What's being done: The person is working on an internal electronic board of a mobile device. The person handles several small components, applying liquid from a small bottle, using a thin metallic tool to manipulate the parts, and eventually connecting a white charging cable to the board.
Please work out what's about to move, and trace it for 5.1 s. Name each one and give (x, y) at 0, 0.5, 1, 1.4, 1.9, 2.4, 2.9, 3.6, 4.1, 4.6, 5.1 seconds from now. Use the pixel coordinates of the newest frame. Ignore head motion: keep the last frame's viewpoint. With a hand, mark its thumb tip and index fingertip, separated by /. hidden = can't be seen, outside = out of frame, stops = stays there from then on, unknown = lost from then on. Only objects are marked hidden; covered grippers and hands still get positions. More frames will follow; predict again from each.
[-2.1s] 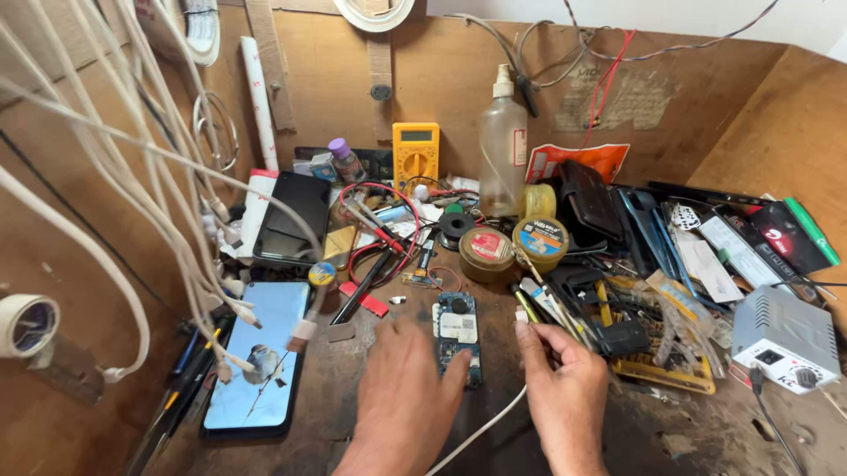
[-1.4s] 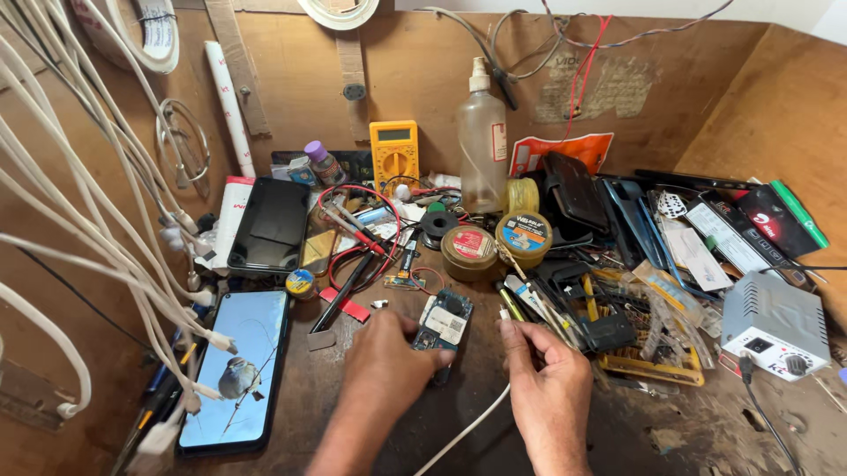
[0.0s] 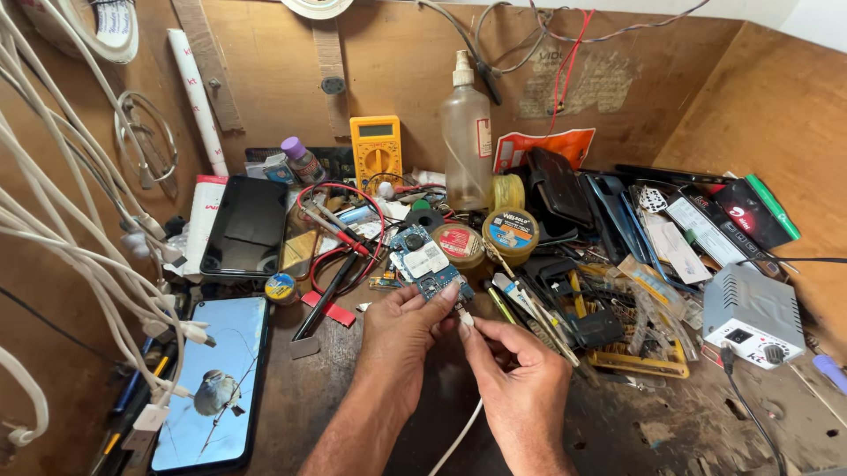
blue phone circuit board: (429, 266) (427, 268) (425, 270) (420, 272) (414, 276) (415, 278) (414, 279) (413, 279) (416, 285) (406, 282) (405, 284)
white charging cable: (476, 410) (478, 410) (478, 411) (476, 424) (473, 426) (473, 427) (471, 426) (472, 423) (466, 445) stops
left hand: (450, 288)/(444, 282) (455, 291)/(448, 288) (455, 295)/(449, 296) (452, 306)/(441, 307) (449, 310)/(436, 314) (449, 312)/(439, 316) (452, 312)/(441, 319) (446, 314)/(440, 314) (420, 290)/(443, 297) (409, 305)/(430, 275) (412, 307)/(430, 275)
right hand: (466, 332)/(469, 320) (470, 331)/(473, 317) (470, 331)/(474, 319) (462, 337)/(467, 326) (458, 340)/(463, 329) (457, 341)/(462, 332) (456, 336)/(461, 331) (454, 337)/(455, 336) (455, 348)/(461, 332) (444, 350)/(453, 337) (442, 352)/(450, 341)

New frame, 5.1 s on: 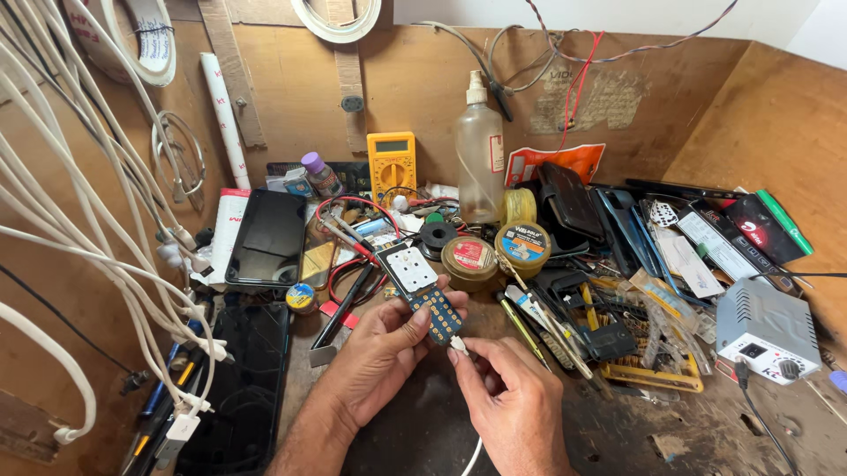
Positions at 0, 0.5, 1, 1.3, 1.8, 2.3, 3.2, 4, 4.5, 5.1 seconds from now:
blue phone circuit board: (420, 290) (419, 291) (420, 295) (421, 299) (427, 305) (426, 304) (463, 345) (433, 276) (430, 285) (440, 286)
white charging cable: (479, 443) (477, 442) (476, 438) (472, 400) (453, 406) (417, 412) hidden (421, 435) (448, 423) (446, 418)
left hand: (427, 312)/(443, 281) (427, 313)/(443, 283) (428, 316)/(444, 289) (424, 310)/(444, 301) (412, 307)/(444, 309) (398, 305)/(440, 309) (455, 383)/(422, 284) (432, 299)/(435, 299) (418, 324)/(420, 307) (429, 338)/(429, 315)
right hand: (455, 355)/(463, 344) (455, 357)/(463, 346) (452, 359)/(462, 349) (471, 346)/(475, 345) (483, 338)/(485, 342) (492, 336)/(489, 349) (533, 329)/(526, 326) (424, 373)/(430, 372) (449, 370)/(437, 374) (446, 373)/(437, 360)

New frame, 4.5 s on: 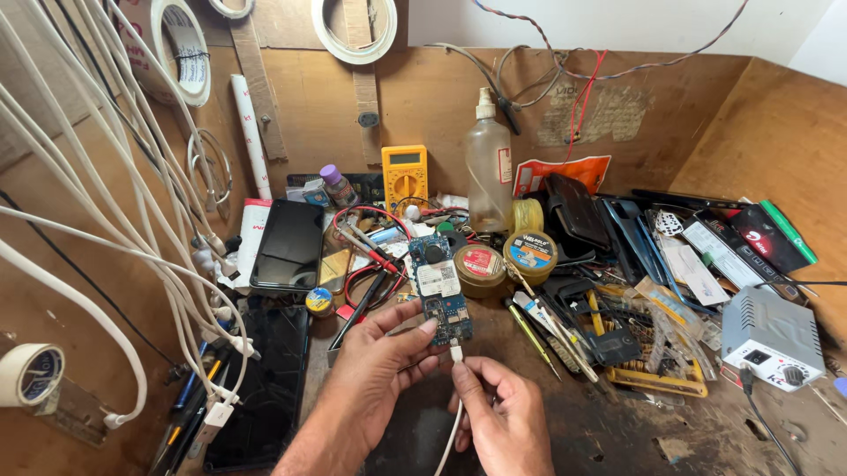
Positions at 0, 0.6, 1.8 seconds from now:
blue phone circuit board: (439, 288) (449, 289) (423, 304)
white charging cable: (457, 420) (454, 416) (421, 374)
left hand: (428, 325)/(430, 309) (439, 337)/(439, 317) (419, 346)/(452, 309)
right hand: (458, 369)/(446, 374) (455, 373)/(446, 361) (411, 379)/(426, 372)

